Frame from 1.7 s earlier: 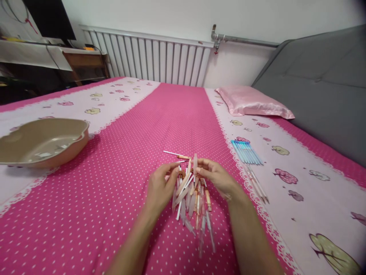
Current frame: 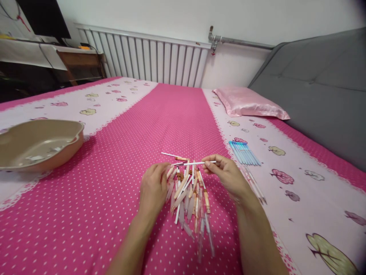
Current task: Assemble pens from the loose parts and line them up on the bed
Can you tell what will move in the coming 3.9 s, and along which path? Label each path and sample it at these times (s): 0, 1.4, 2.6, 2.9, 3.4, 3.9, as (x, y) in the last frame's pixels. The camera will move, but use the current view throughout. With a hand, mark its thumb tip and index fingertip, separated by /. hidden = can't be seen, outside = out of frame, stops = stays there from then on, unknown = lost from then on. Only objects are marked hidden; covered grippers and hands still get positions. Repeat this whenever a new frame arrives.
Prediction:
frosted pink pen front barrel: (170, 172) (180, 176) (152, 173) (153, 171) (156, 170) (168, 171)
white pen refill: (200, 163) (189, 168) (151, 162) (152, 161) (155, 158) (171, 162)
patterned peach pen rear barrel: hidden hidden (167, 177) (167, 177) (173, 172) (193, 173)
left hand: (165, 171)/(170, 165) (183, 178)/(188, 174) (156, 169)/(157, 169) (158, 168)/(159, 166) (161, 166)/(162, 162) (171, 172)/(175, 168)
right hand: (204, 162)/(203, 162) (193, 170)/(187, 148) (187, 175)/(183, 177) (172, 185)/(163, 186) (175, 173)/(171, 170) (189, 161)/(185, 155)

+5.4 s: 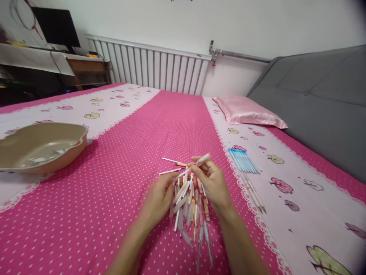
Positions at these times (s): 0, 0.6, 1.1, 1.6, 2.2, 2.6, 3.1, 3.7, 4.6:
frosted pink pen front barrel: (174, 179) (180, 178) (179, 179) (180, 179) (184, 181) stops
patterned peach pen rear barrel: (202, 160) (198, 162) (197, 162) (196, 162) (195, 162) (195, 162) (190, 160) stops
left hand: (175, 183)/(182, 174) (181, 181)/(183, 179) (179, 182)/(183, 180) (181, 183)/(184, 182) (187, 187)/(189, 185) (190, 190)/(189, 186) (186, 186)/(190, 179) (185, 186)/(191, 182) (185, 186)/(191, 177)
right hand: (192, 165)/(192, 159) (189, 168)/(188, 162) (188, 168)/(186, 162) (186, 171)/(185, 163) (187, 173)/(185, 167) (183, 176)/(188, 171) (187, 174)/(184, 163) stops

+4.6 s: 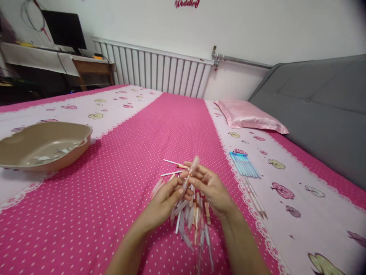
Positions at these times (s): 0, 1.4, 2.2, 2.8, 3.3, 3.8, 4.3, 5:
frosted pink pen front barrel: (186, 184) (185, 186) (185, 188) (187, 184) (187, 183) (188, 182) (178, 178) (177, 178)
patterned peach pen rear barrel: (194, 164) (193, 165) (192, 165) (193, 164) (194, 163) (194, 162) (173, 156) (166, 157)
left hand: (188, 188)/(193, 179) (188, 189)/(193, 177) (190, 190)/(199, 184) (194, 189)/(197, 184) (192, 188)/(195, 185) (191, 189)/(193, 179) (185, 180)/(186, 177) (181, 177)/(181, 175)
right hand: (189, 178)/(185, 164) (188, 181)/(183, 166) (188, 181)/(181, 169) (187, 180)/(183, 171) (187, 179)/(183, 171) (187, 180)/(185, 170) (181, 183)/(182, 169) (179, 189)/(181, 179)

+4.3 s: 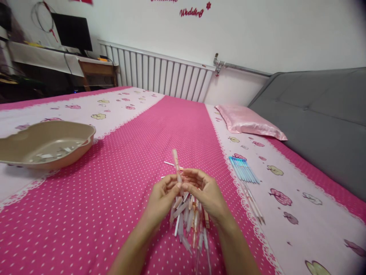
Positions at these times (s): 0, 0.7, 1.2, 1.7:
patterned peach pen rear barrel: (176, 159) (168, 159) (163, 167) (161, 171)
left hand: (186, 183)/(187, 180) (183, 180)/(182, 177) (169, 174)/(166, 174) (167, 179)/(165, 178)
right hand: (183, 185)/(183, 172) (180, 191)/(182, 181) (181, 190)/(180, 184) (181, 192)/(179, 186)

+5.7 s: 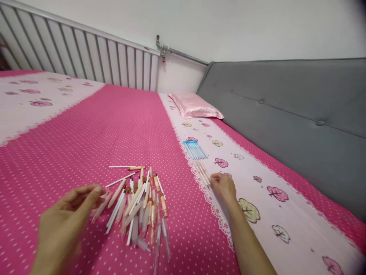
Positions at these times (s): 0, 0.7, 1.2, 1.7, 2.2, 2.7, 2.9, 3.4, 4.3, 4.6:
frosted pink pen front barrel: (208, 179) (212, 182) (210, 184) (208, 187) stops
patterned peach pen rear barrel: (202, 168) (204, 172) (202, 174) (199, 176) stops
frosted pink pen front barrel: (101, 208) (101, 208) (101, 208) (101, 208) (106, 208) (110, 199) (114, 199) (114, 199) (124, 206) (126, 203)
white pen refill: (120, 180) (120, 180) (120, 180) (120, 189) (152, 172) (160, 163) (157, 163) (153, 164) (143, 169) (139, 173)
left hand: (104, 189)/(97, 187) (85, 203)/(86, 201) (102, 204)/(102, 216) (104, 207)/(104, 217) (108, 208)/(111, 208) (113, 198)/(112, 197) (121, 196)/(118, 192) (121, 193)/(127, 179) (134, 201)/(141, 188) (132, 201)/(138, 189)
right hand: (213, 179)/(211, 177) (216, 179)/(217, 178) (166, 177)/(165, 172) (129, 187)/(124, 185) (148, 176)/(144, 173) (155, 163)/(159, 154) (153, 163)/(154, 155) (148, 166)/(157, 148) (143, 173)/(157, 144) (137, 177)/(148, 149)

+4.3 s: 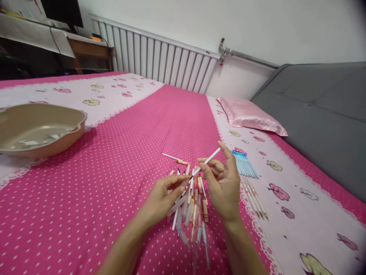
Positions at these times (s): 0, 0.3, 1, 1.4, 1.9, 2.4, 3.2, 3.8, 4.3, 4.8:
frosted pink pen front barrel: (182, 188) (183, 185) (176, 181) (164, 172) (159, 170) stops
white pen refill: (206, 161) (202, 163) (182, 168) (167, 160) (161, 159) stops
clear pink pen tube: hidden hidden hidden hidden hidden hidden (201, 202) (201, 202) (199, 202) (218, 163)
left hand: (190, 187)/(194, 178) (189, 186)/(191, 178) (182, 177)/(185, 173) (169, 170)/(169, 166) (164, 168)/(163, 165) (162, 168)/(161, 165) (162, 170)/(162, 165) (164, 168)/(162, 164) stops
right hand: (205, 165)/(223, 141) (200, 167)/(212, 144) (198, 169)/(198, 149) (196, 176)/(188, 171) (189, 184)/(180, 183) (209, 184)/(206, 185) (202, 199)/(205, 199) (199, 206)/(207, 207) (197, 208)/(204, 207) (221, 158)/(224, 161)

